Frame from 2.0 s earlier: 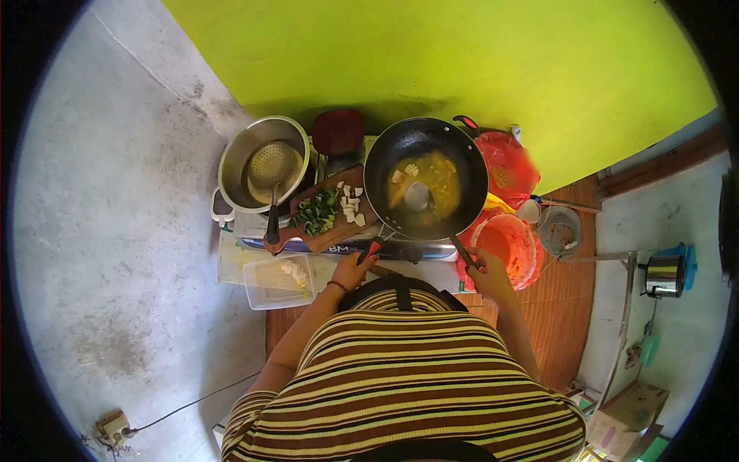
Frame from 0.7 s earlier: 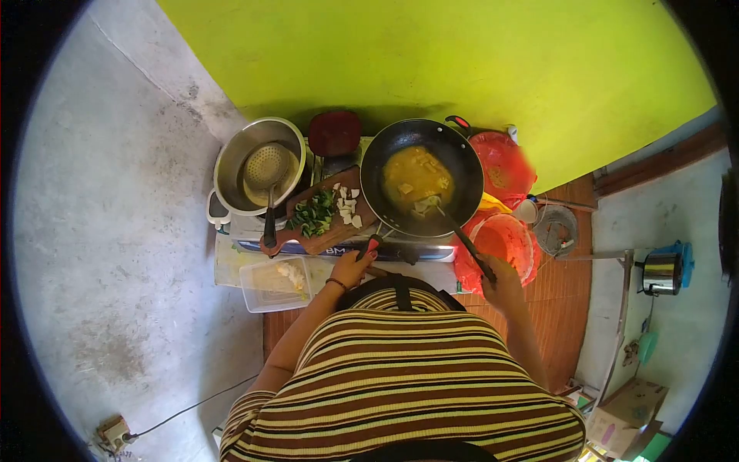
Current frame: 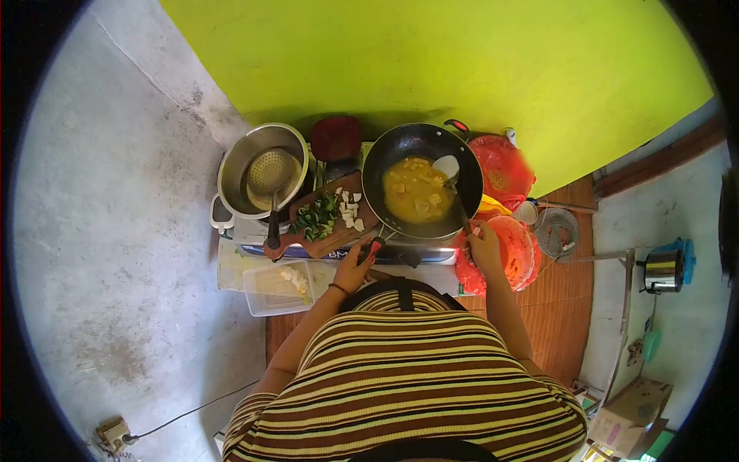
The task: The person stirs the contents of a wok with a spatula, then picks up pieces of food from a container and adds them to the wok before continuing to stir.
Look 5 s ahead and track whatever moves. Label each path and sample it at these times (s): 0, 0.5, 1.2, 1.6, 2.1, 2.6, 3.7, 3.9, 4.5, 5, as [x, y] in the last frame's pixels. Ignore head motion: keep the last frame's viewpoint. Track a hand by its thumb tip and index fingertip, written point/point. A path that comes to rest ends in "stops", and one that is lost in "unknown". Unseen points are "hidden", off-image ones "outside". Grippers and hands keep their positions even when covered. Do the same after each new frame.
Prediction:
metal spatula with dark handle: [458, 202] [451, 197] [437, 204] [453, 190] [433, 208] [463, 210] [463, 200] [465, 218] [429, 224] [444, 209]
right hand: [469, 235]/[468, 222] [466, 240]/[465, 223] [456, 240]/[453, 225] [462, 220]/[461, 207] [458, 234]/[451, 221] [475, 241]/[472, 228] [473, 243]/[474, 227] [479, 253]/[476, 240] [449, 255]/[444, 240] [461, 250]/[459, 234]

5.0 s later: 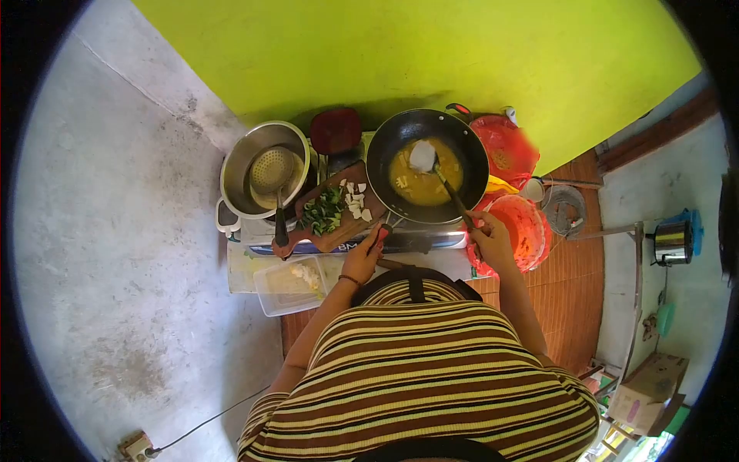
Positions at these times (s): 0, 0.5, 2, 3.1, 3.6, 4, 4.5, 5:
metal spatula with dark handle: [450, 192] [439, 212] [473, 201] [454, 210] [479, 174] [467, 182] [468, 172] [456, 189]
right hand: [472, 232]/[467, 216] [458, 238]/[454, 225] [498, 225]/[489, 217] [481, 227]/[471, 216] [493, 209]/[491, 195] [484, 202]/[479, 193] [488, 204]/[482, 192] [484, 214]/[477, 202]

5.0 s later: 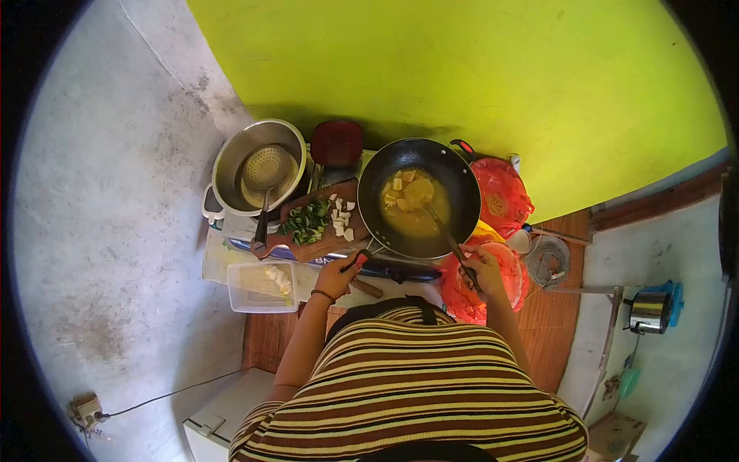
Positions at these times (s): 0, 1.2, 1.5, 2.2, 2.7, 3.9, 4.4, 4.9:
metal spatula with dark handle: [443, 230] [434, 229] [464, 218] [437, 233] [431, 238] [447, 219] [450, 237] [455, 235]
right hand: [465, 260]/[461, 247] [461, 262]/[455, 246] [478, 261]/[476, 247] [459, 272]/[455, 257] [452, 274]/[448, 257] [462, 254]/[462, 239] [469, 263]/[465, 252] [469, 260]/[467, 248]

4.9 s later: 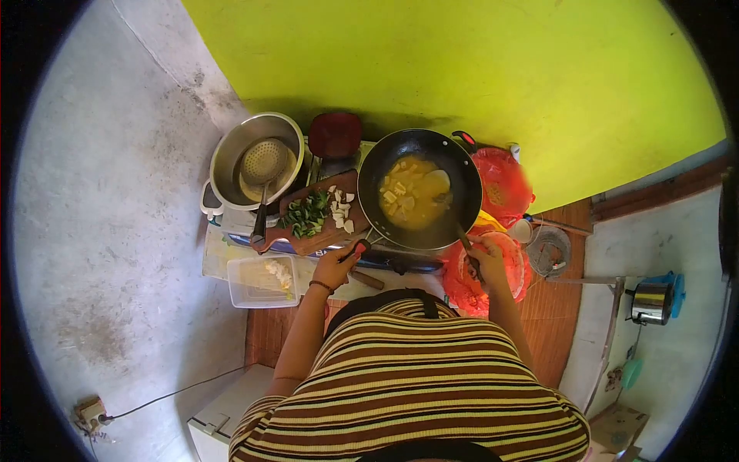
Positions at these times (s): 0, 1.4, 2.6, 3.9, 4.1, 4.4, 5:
metal spatula with dark handle: [456, 224] [461, 212] [448, 207] [445, 215] [448, 214] [440, 240] [468, 209]
right hand: [471, 249]/[468, 238] [473, 248]/[472, 234] [468, 249]/[468, 234] [466, 252]/[463, 238] [472, 260]/[470, 243] [473, 275]/[466, 259] [479, 252]/[480, 235]

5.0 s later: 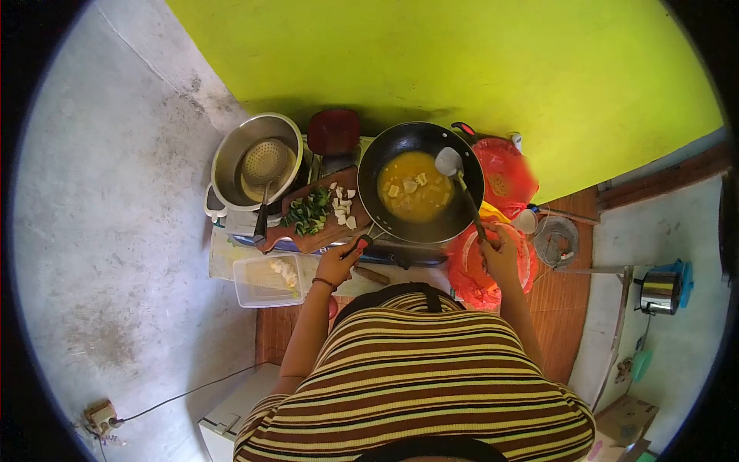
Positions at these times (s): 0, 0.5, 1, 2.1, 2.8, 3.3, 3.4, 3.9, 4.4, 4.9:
metal spatula with dark handle: [469, 201] [465, 207] [463, 213] [462, 201] [463, 206] [446, 209] [447, 207] [455, 213] [461, 208] [444, 208]
right hand: [482, 244]/[482, 227] [477, 248]/[480, 232] [475, 252]/[478, 241] [473, 237]/[473, 225] [470, 238]/[470, 226] [468, 241]/[464, 226] [468, 240]/[465, 226] [472, 238]/[469, 228] [473, 237]/[471, 223] [469, 241]/[466, 226]

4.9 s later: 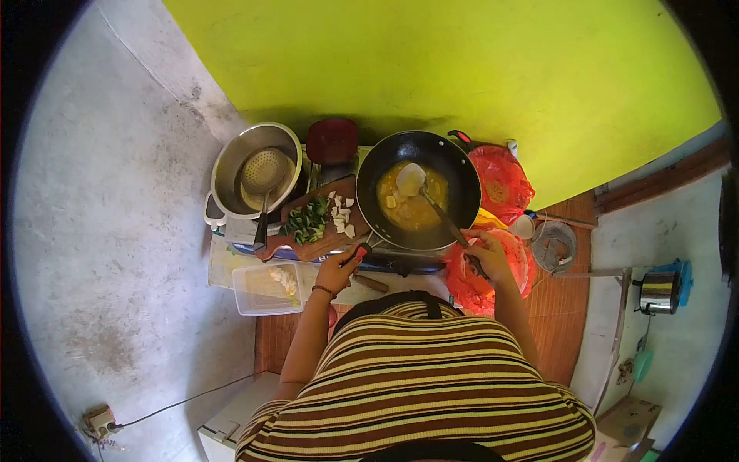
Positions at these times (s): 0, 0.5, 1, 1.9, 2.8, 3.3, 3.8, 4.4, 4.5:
metal spatula with dark handle: [441, 215] [462, 217] [439, 220] [435, 222] [436, 223] [456, 218] [435, 218] [445, 226] [443, 228]
right hand: [466, 247]/[463, 233] [473, 250]/[473, 237] [459, 259]/[458, 244] [456, 259]/[454, 244] [453, 255]/[451, 241] [465, 250]/[466, 235] [458, 252]/[455, 237] stops

